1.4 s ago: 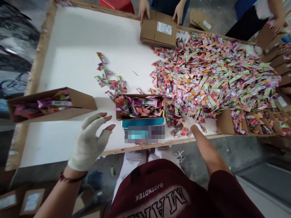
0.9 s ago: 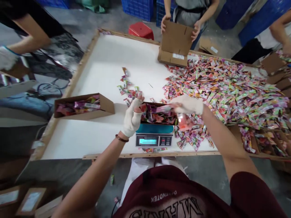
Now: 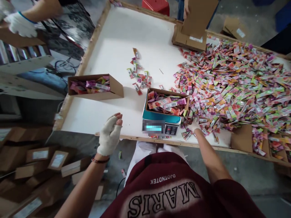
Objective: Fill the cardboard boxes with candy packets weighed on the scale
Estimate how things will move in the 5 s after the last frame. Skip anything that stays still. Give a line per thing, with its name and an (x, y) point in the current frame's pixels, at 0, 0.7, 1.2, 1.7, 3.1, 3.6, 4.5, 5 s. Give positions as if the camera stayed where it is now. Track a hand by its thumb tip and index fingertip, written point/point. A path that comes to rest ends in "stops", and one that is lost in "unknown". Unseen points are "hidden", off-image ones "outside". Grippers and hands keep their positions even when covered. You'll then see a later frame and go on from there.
cardboard box of candy packets: (167, 103) (167, 103) (167, 103) (167, 103) (99, 95) (94, 97) stops
cardboard box of candy packets: (249, 139) (249, 139) (249, 139) (249, 139) (210, 101) (172, 103) stops
handful of candy packets: (193, 119) (201, 99) (218, 111) (213, 119) hidden hidden hidden hidden
handful of candy packets: hidden hidden hidden hidden hidden hidden (215, 112) (189, 102)
left hand: (121, 120)/(123, 116) (146, 108)/(148, 102) (136, 107)/(139, 102) (162, 96)/(165, 94) (107, 106)/(103, 107) (138, 106)/(139, 101) (144, 108)/(145, 104) (140, 112)/(141, 107)
right hand: (189, 120)/(190, 116) (198, 103)/(202, 107) (213, 110)/(216, 118) (213, 121)/(215, 124) (217, 122)/(216, 126) (187, 115)/(186, 109) (213, 115)/(211, 113) (190, 102)/(190, 95)

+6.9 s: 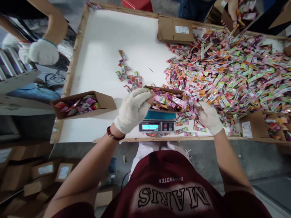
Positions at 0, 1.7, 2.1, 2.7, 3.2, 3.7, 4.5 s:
cardboard box of candy packets: (165, 100) (91, 112) (83, 113) (83, 113) (83, 113) (83, 113) (76, 93)
cardboard box of candy packets: (259, 126) (170, 93) (159, 91) (159, 91) (162, 97) (163, 95) (167, 104)
handful of candy packets: hidden hidden (198, 110) (203, 106) (184, 87) hidden hidden
left hand: (153, 99)/(154, 100) (104, 111)/(104, 106) (131, 104)/(131, 95) (153, 95)/(152, 80) (146, 97)/(141, 83) (139, 90)/(140, 83) (94, 100)/(92, 99)
right hand: (197, 109)/(193, 105) (184, 107)/(182, 108) (192, 111)/(204, 105) (207, 109)/(203, 106) (181, 99)/(177, 90) unknown

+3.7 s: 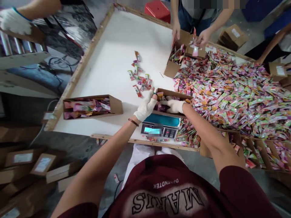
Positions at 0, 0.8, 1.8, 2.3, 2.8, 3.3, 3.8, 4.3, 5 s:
cardboard box of candy packets: (91, 107) (90, 85) (85, 48) hidden hidden hidden hidden hidden hidden
cardboard box of candy packets: (172, 102) (172, 111) (168, 106) (140, 99) (101, 88) (94, 91) stops
cardboard box of candy packets: (210, 144) (213, 142) (217, 143) (219, 141) (213, 136) (170, 110) (169, 115) stops
left hand: (156, 96)/(156, 88) (104, 95)/(102, 94) (170, 118)/(172, 115) unknown

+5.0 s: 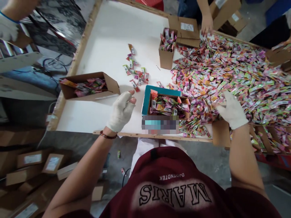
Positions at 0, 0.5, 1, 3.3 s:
left hand: (135, 100)/(136, 94) (166, 108)/(167, 108) unknown
right hand: (212, 104)/(218, 93) (194, 119)/(195, 115) (204, 115)/(202, 115) (219, 130)/(220, 127)

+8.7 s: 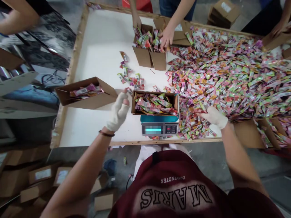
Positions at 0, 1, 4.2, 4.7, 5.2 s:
handful of candy packets: hidden hidden (209, 110) (207, 100) (201, 80)
left hand: (129, 101)/(129, 92) (149, 100)/(144, 103) (117, 109)/(121, 106) (132, 106)/(134, 103) (152, 98)/(153, 99)
right hand: (196, 114)/(195, 114) (205, 114)/(205, 109) (211, 114)/(207, 108) (205, 105)/(202, 102) (190, 86)/(192, 85)

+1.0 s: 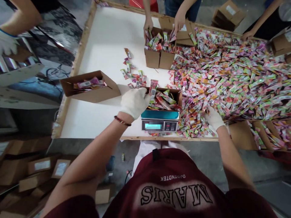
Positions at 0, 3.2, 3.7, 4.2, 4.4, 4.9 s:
handful of candy packets: hidden (209, 109) (207, 98) (202, 76) (204, 82) (201, 85)
left hand: (150, 94)/(145, 97) (119, 101)/(123, 100) (134, 98)/(136, 96) (153, 92)/(154, 93) (159, 90)/(159, 88) (158, 98)/(159, 100)
right hand: (204, 113)/(205, 108) (210, 113)/(207, 108) (205, 102)/(202, 100) (191, 82)/(193, 82) (191, 89)/(193, 86) (189, 91)/(189, 93)

